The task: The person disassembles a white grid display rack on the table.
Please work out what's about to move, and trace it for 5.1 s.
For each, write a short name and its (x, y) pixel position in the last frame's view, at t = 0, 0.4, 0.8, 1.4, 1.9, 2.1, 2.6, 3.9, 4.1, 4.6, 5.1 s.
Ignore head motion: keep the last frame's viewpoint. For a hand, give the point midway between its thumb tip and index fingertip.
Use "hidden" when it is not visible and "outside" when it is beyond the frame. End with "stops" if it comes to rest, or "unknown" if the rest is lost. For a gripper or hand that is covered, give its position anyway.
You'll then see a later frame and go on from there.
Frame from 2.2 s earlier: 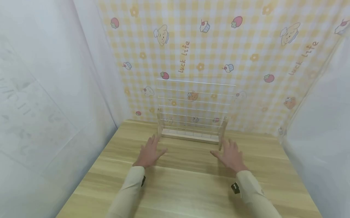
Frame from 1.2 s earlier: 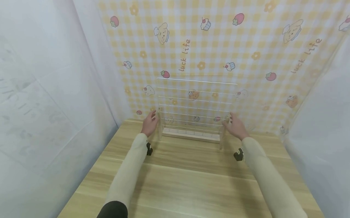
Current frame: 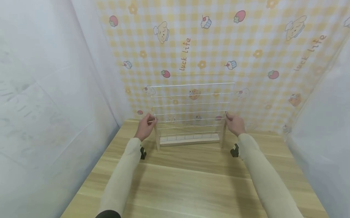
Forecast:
white wire grid panel: (191, 114) (188, 121) (189, 121) (189, 121) (189, 121) (189, 121) (190, 114) (193, 88) (200, 88) (206, 103) (214, 125)
wooden rack base: (190, 140) (188, 146) stops
left hand: (153, 120) (152, 132) (152, 133) stops
right hand: (225, 115) (220, 114) (211, 115) (194, 116) (193, 116) (193, 116) (195, 109) (203, 82) (208, 81) (217, 94) (222, 114)

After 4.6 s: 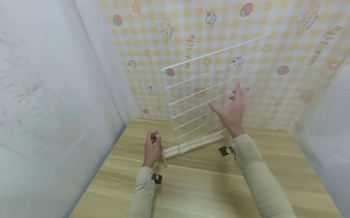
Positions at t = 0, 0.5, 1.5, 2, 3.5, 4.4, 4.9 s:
white wire grid panel: (211, 102) (220, 124) (243, 150) (246, 154) (238, 167) (235, 164) (234, 161)
left hand: (157, 135) (157, 134) (160, 140) (159, 141) (167, 160) (180, 165) (183, 164)
right hand: (223, 92) (228, 113) (241, 138) (244, 141) (234, 156) (230, 155) (230, 153)

